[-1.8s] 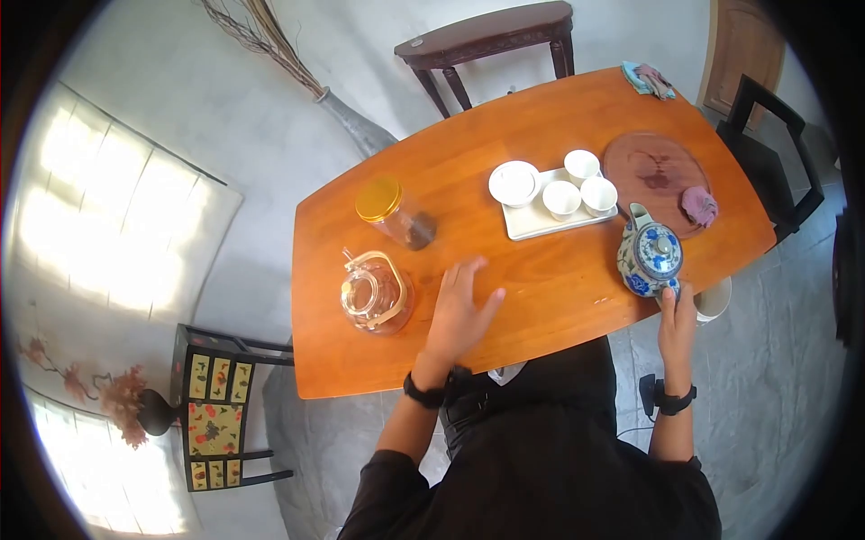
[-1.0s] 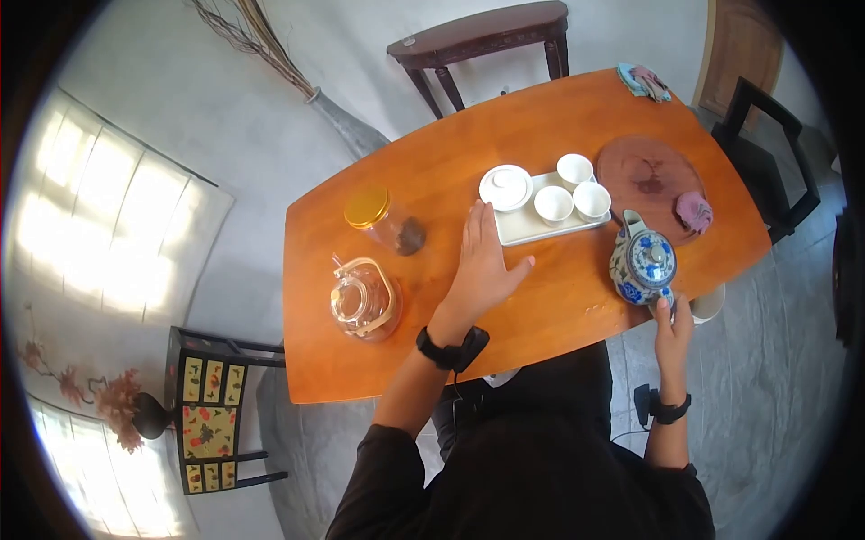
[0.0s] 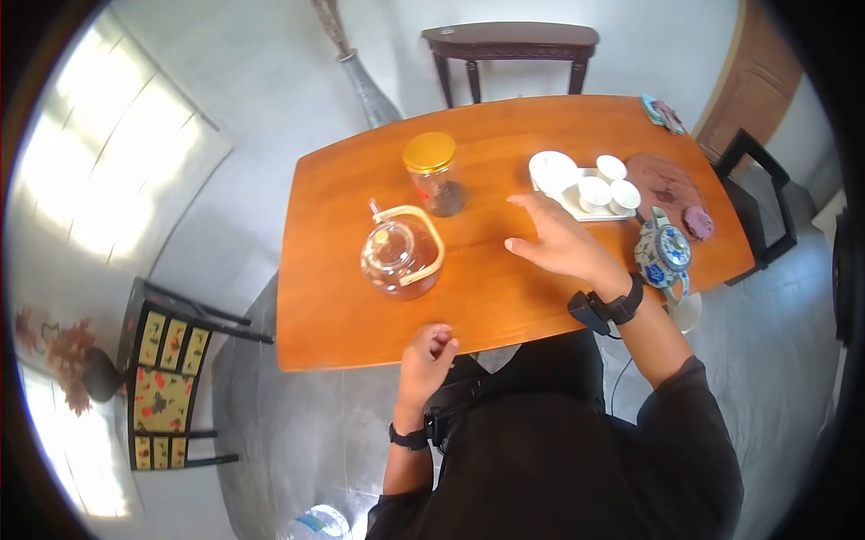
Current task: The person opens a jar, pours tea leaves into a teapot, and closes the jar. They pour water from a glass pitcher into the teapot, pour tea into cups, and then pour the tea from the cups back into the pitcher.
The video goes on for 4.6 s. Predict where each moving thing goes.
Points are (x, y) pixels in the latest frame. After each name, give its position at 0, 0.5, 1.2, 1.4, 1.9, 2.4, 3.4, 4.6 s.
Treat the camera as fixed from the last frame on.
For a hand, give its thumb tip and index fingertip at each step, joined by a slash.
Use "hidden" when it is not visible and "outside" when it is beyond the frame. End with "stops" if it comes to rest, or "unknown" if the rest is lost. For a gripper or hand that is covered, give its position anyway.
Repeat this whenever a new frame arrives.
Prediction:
blue and white teapot lid: (673, 247) (671, 244) (583, 276) stops
clear tea jar: (437, 186) (437, 186) (437, 186) (437, 186) (437, 186) (453, 188) (484, 403) (550, 368)
gold jar lid: (428, 151) (428, 151) (428, 151) (428, 151) (428, 151) (450, 149) (552, 348) (496, 307)
left hand: (457, 340)/(449, 330) (451, 327)/(447, 321) (451, 328)/(445, 322) (450, 328)/(446, 321) (451, 330)/(447, 324) (463, 339)/(454, 321) (487, 437)/(481, 369) (567, 391)/(584, 322)
right hand: (514, 242)/(517, 198) (671, 244)/(681, 233) (590, 272)/(591, 261) (586, 275)/(587, 261) (466, 181)/(464, 139) (444, 169)/(444, 128) (541, 380)/(537, 318) (564, 390)/(546, 379)

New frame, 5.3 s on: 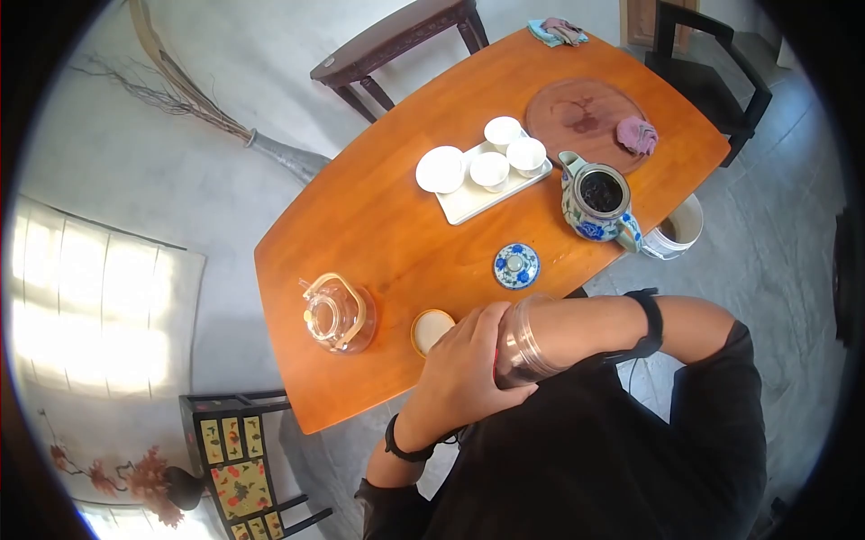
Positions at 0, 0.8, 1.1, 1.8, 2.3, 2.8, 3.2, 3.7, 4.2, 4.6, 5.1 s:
clear tea jar: (516, 346) (546, 361) (529, 350) (561, 291) (555, 322) (456, 397) (424, 416) (425, 410) (434, 408) (447, 403) (415, 357)
gold jar lid: (432, 331) (432, 331) (432, 331) (432, 331) (432, 331) (432, 331) (430, 336) (432, 341) (427, 377) (442, 376) (418, 333)
left hand: (528, 379)/(512, 304) (553, 405)/(536, 321) (527, 393)/(501, 317) (560, 336)/(523, 256) (554, 365)/(517, 291) (466, 430)/(426, 375) (434, 444)/(391, 398) (435, 438)/(392, 392) (446, 426)/(402, 372) (452, 427)/(425, 359) (439, 371)/(369, 322)
right hand: (531, 383)/(513, 371) (556, 393)/(555, 396) (614, 228)/(601, 223) (603, 188)/(598, 188) (620, 183)/(600, 167) (524, 292)/(502, 284) (441, 334)/(432, 322) (438, 365)/(402, 331) (424, 414)/(411, 366) (445, 415)/(398, 378) (393, 375)/(339, 332)

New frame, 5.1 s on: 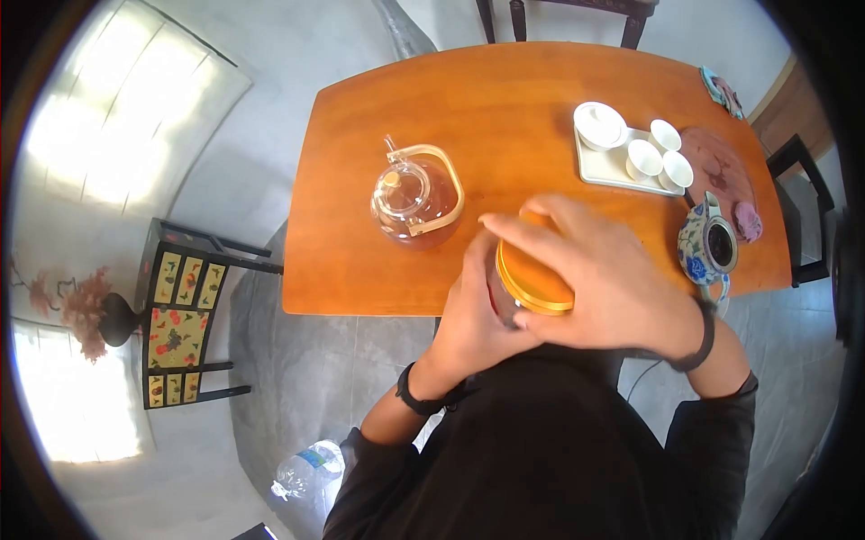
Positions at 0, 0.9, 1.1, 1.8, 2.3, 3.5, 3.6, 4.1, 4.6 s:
clear tea jar: (511, 290) (456, 130) (458, 120) stops
gold jar lid: (538, 267) (437, 87) (444, 86) stops
glass pitcher with wooden handle: (415, 198) (415, 198) (410, 195) (415, 196) (405, 209) (555, 219) (602, 225) (773, 295) (776, 316)
left hand: (556, 323)/(498, 226) (417, 258)/(380, 214) (427, 244)/(418, 185) (424, 226)/(415, 190) (431, 229)/(414, 184) (576, 285)/(590, 211) (611, 297)/(646, 223) (755, 347)/(805, 308) (761, 373)/(799, 325)
right hand: (530, 308)/(500, 221) (418, 94)/(434, 45) (438, 202)/(465, 171) (381, 212)/(389, 188) (404, 174)/(402, 179) (637, 173)/(614, 198) (698, 190)/(672, 211) (837, 297)/(823, 303) (827, 302)/(813, 309)

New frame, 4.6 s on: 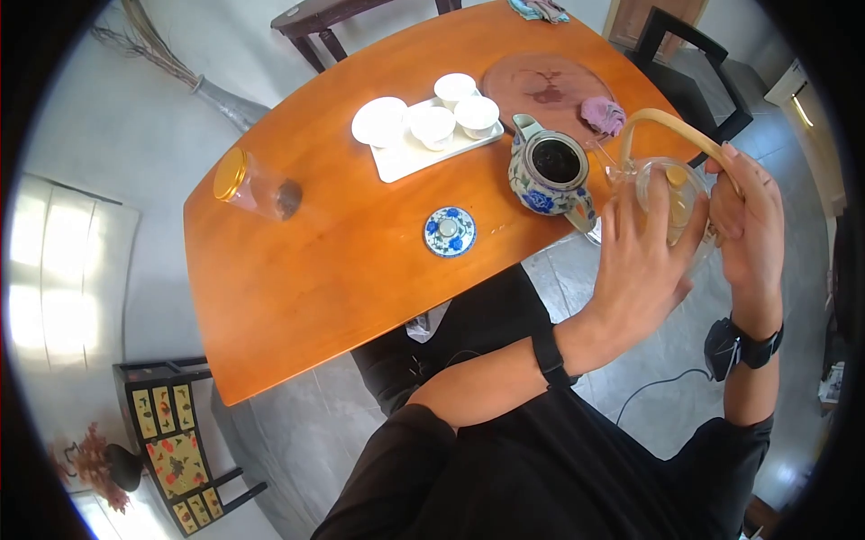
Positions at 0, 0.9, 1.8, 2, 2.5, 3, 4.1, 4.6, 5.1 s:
glass pitcher with wooden handle: (661, 202) (637, 180) (628, 188) (629, 190) (636, 195) (644, 193) (285, 287) (243, 291) (240, 291)
left hand: (683, 276)/(703, 195) (687, 255)/(670, 156) (688, 258)/(660, 156) (690, 261)/(663, 158) (692, 268)/(667, 163) (694, 269)/(678, 166) (349, 322)/(298, 267) (279, 316)/(245, 281) (271, 313)/(242, 277)
right hand: (732, 141)/(713, 163) (667, 87)/(659, 124) (651, 81)/(651, 123) (655, 85)/(654, 124) (662, 91)/(659, 130) (678, 94)/(669, 130) (249, 242)/(252, 259) (214, 279)/(216, 285) (222, 277)/(228, 290)

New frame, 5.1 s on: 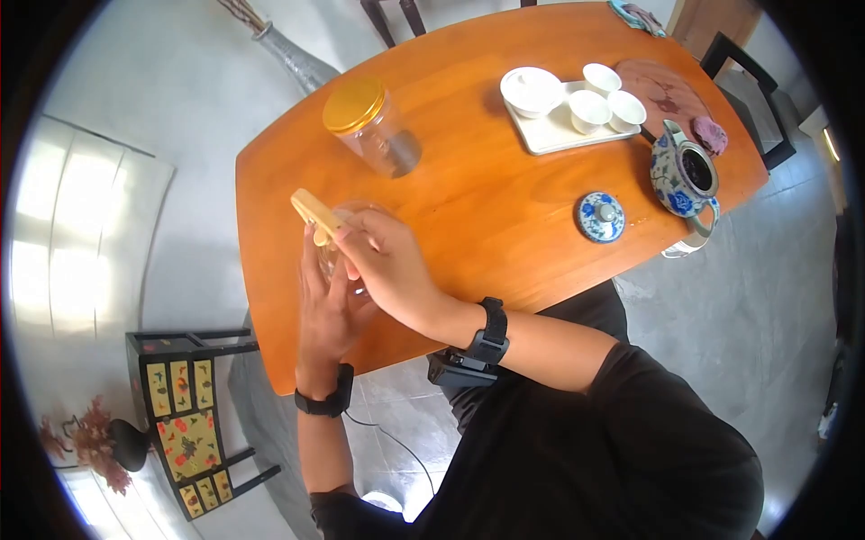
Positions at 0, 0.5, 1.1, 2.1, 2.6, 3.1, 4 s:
blue and white teapot lid: (600, 216) (600, 216) (599, 216) (699, 164) stops
white gaiwan lid: (531, 89) (531, 89) (531, 89) (531, 89) (531, 89) (530, 86) (549, 253)
left hand: (380, 287)/(355, 236) (393, 277)/(336, 221) (629, 287)/(623, 237) (700, 221)/(695, 160) (689, 232)/(694, 163) (605, 221)/(588, 159) (578, 282)/(543, 212)
right hand: (344, 229)/(345, 248) (429, 231)/(435, 228) (609, 213)/(613, 207) (702, 158)/(706, 154) (718, 177)/(719, 164) (580, 94)/(581, 84) (568, 242)/(551, 238)

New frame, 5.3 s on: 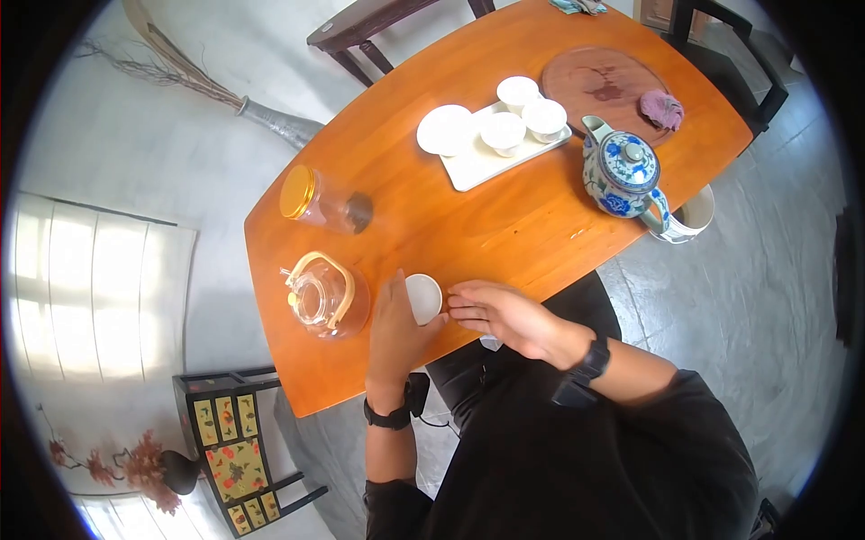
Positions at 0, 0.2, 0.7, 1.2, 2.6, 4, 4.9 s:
blue and white porcelain teapot: (620, 174) (620, 174) (625, 168) (605, 204) (483, 134) (477, 129) (477, 123)
blue and white teapot lid: (630, 159) (630, 159) (633, 157) (613, 192) (469, 109) (458, 107) (459, 99)
left hand: (441, 315)/(408, 271) (494, 289)/(465, 221) (639, 206)/(649, 162) (620, 234)/(625, 191) (480, 140)/(457, 104) (467, 129)/(443, 102) (472, 130)/(444, 95)
right hand: (467, 288)/(452, 292) (623, 266)/(613, 246) (668, 196)/(659, 221) (653, 225)/(660, 262) (506, 110)/(524, 146) (495, 97)/(515, 137) (506, 104)/(529, 145)

